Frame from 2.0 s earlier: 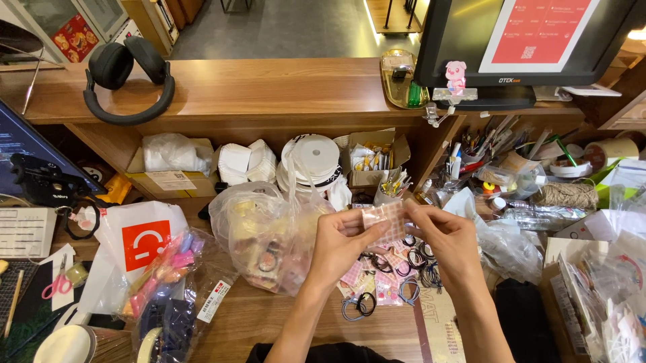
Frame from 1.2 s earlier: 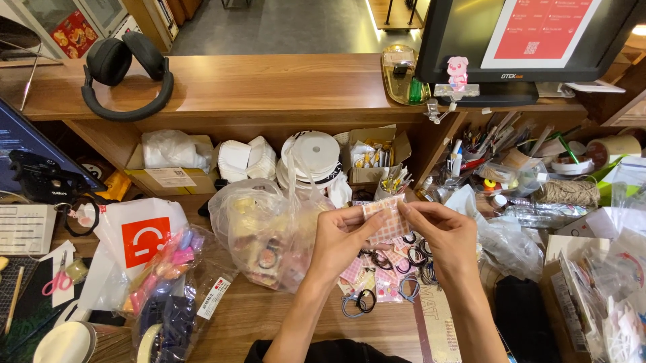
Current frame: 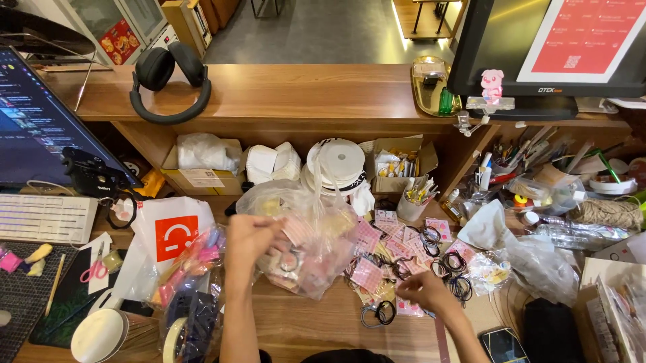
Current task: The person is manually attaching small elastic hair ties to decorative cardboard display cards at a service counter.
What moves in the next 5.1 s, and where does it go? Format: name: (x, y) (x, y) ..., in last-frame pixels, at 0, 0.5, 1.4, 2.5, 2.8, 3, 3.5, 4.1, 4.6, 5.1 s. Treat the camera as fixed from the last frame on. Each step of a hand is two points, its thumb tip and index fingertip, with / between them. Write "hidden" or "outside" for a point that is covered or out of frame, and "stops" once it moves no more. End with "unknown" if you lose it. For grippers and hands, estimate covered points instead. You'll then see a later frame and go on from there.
pink checkered pouch: hidden hidden (366, 278) (405, 238) (403, 238) (404, 241) (392, 249) (387, 255) (360, 227) (354, 223)
black hair tie: (386, 313) (385, 308) (402, 267) (404, 271) (404, 271) (404, 271) hidden hidden hidden hidden
left hand: (287, 224)/(287, 227) (282, 204)/(266, 193) (363, 283)/(354, 272) (405, 242)/(404, 231) (402, 247)/(405, 240) (397, 248)/(400, 248) (397, 253)/(383, 264) (378, 267)/(380, 263) (380, 231)/(378, 218) (374, 225)/(370, 211)
right hand: (395, 293)/(398, 292) (391, 302)/(391, 304) (411, 263)/(415, 250) (419, 237)/(425, 231) (413, 241)/(417, 219) (409, 245)/(407, 231) (401, 252)/(398, 244) (405, 243)/(404, 238) (386, 277)/(383, 270) (371, 303)/(374, 303)

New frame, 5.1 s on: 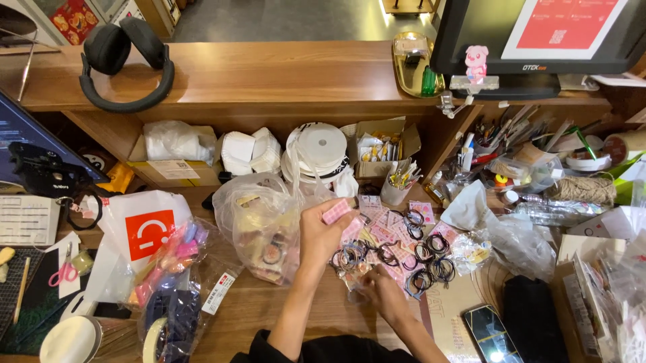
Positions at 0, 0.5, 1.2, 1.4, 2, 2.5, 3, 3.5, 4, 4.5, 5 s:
pink checkered pouch: (337, 212) (352, 214) (361, 220) (362, 219) (365, 218) (370, 218) (366, 221) (365, 217) (374, 219) (372, 221) (382, 226)
blue-gray hair tie: (358, 294) (366, 223) (385, 218) (385, 220) (383, 224) (394, 222) (394, 228) (396, 232) (405, 227) (406, 222) (407, 221)
left hand: (357, 213)/(353, 199) (368, 223)/(363, 199) (393, 229)/(380, 198) (383, 230)/(377, 197) (387, 226)/(381, 194) (383, 223)/(388, 193) (382, 224)/(381, 195) (385, 221)/(381, 195) (394, 231)/(382, 191) (397, 229)/(388, 194) (397, 238)/(399, 196)
right hand: (357, 288)/(361, 289) (367, 222)/(368, 211) (385, 214)/(387, 209) (388, 217)/(388, 208) (382, 225)/(379, 217) (391, 221)/(393, 208) (394, 221)/(395, 211) (393, 231)/(390, 222) (400, 217)/(399, 211) (394, 221)/(387, 214) (388, 229)/(385, 220)

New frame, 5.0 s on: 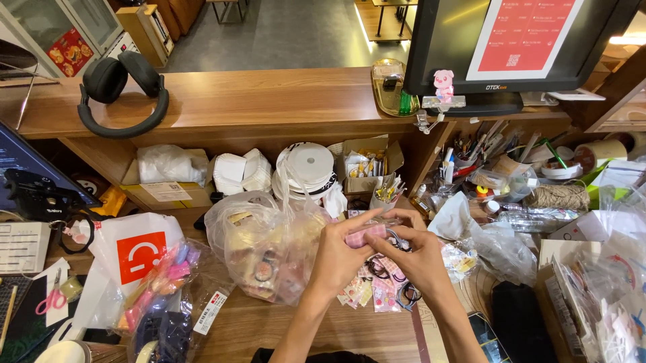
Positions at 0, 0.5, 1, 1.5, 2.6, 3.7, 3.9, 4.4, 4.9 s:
pink checkered pouch: (365, 236) (378, 226) (377, 224) (378, 224) stops
left hand: (380, 247)/(380, 207) (376, 235)/(374, 216) (375, 231)/(372, 211) (372, 224)/(370, 211) (385, 235)/(382, 219) (386, 238)/(380, 217) (387, 237)/(382, 218) (387, 236)/(381, 219) (378, 222)/(377, 220)
right hand: (372, 238)/(369, 230) (382, 230)/(378, 222) (367, 245)/(362, 232) (366, 248)/(360, 236) (421, 199)/(398, 216) (400, 221)/(400, 217) (398, 222)/(399, 216) (395, 220)/(398, 215) (399, 218)/(411, 196)

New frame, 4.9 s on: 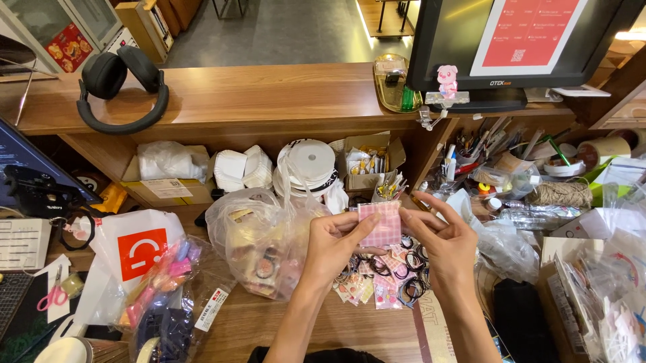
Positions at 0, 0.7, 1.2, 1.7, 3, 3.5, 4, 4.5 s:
pink checkered pouch: (380, 225) (355, 244) (254, 227) (240, 214) hidden hidden hidden hidden
pink checkered pouch: hidden hidden hidden hidden (363, 267) (363, 229) (372, 232) (363, 219)
left hand: (380, 219)/(379, 216) (356, 230)/(360, 232) (244, 212)/(244, 223) (232, 214)/(244, 219) (360, 280)/(355, 261) (368, 240)/(364, 253) (373, 233)/(379, 217) (370, 222)/(374, 220)
right hand: (401, 214)/(413, 192) (372, 235)/(369, 231) (386, 280)/(387, 281) (380, 297)/(391, 278) (377, 283)/(377, 277) (380, 233)/(387, 217) (374, 227)/(375, 217) (370, 227)/(373, 217)

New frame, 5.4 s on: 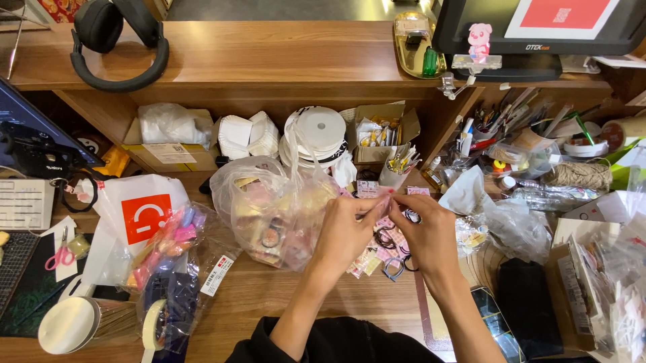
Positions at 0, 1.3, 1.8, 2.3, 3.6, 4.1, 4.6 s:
pink checkered pouch: (383, 203) (346, 201) (351, 201) (370, 206) (375, 205) (385, 206) (379, 209)
blue-gray hair tie: (393, 268) (392, 258) (371, 182) (392, 182) (404, 200) (414, 198) (414, 205)
left hand: (380, 214)/(387, 220) (365, 203)/(356, 189) (375, 201)/(371, 182) (385, 213)/(369, 178) (397, 217)/(379, 171) (407, 225)/(388, 174) (405, 219)/(398, 179)
right hand: (389, 202)/(389, 197) (383, 256)/(388, 258) (366, 203)/(375, 188) (385, 203)/(393, 191) (391, 207)/(392, 196) (396, 203)/(401, 194) (395, 215)/(395, 205)

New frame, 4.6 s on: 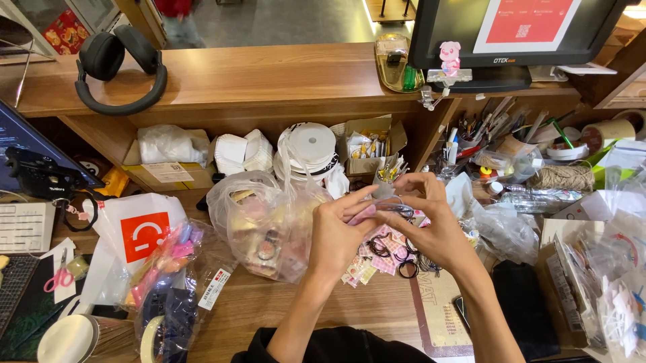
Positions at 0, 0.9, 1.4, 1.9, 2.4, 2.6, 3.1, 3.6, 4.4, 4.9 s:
pink checkered pouch: (364, 213) (369, 207) (387, 204) (376, 199) (371, 209) (374, 207) (374, 205) (374, 205) (361, 216) (288, 215)
left hand: (389, 221)/(381, 184) (381, 205)/(373, 191) (381, 203)/(375, 193) (377, 211)/(372, 204) (369, 202)/(364, 191) (378, 208)/(370, 194) (383, 206)/(374, 191) (380, 199)/(374, 194) (363, 207)/(358, 202) (280, 208)/(277, 212)
right hand: (379, 218)/(379, 208) (388, 209)/(385, 202) (377, 210)/(371, 211) (393, 193)/(408, 167) (411, 183)/(403, 191) (401, 184)/(395, 194) (397, 194)/(398, 192) (394, 194)/(395, 190) (370, 205)/(371, 205) (373, 239)/(372, 240)

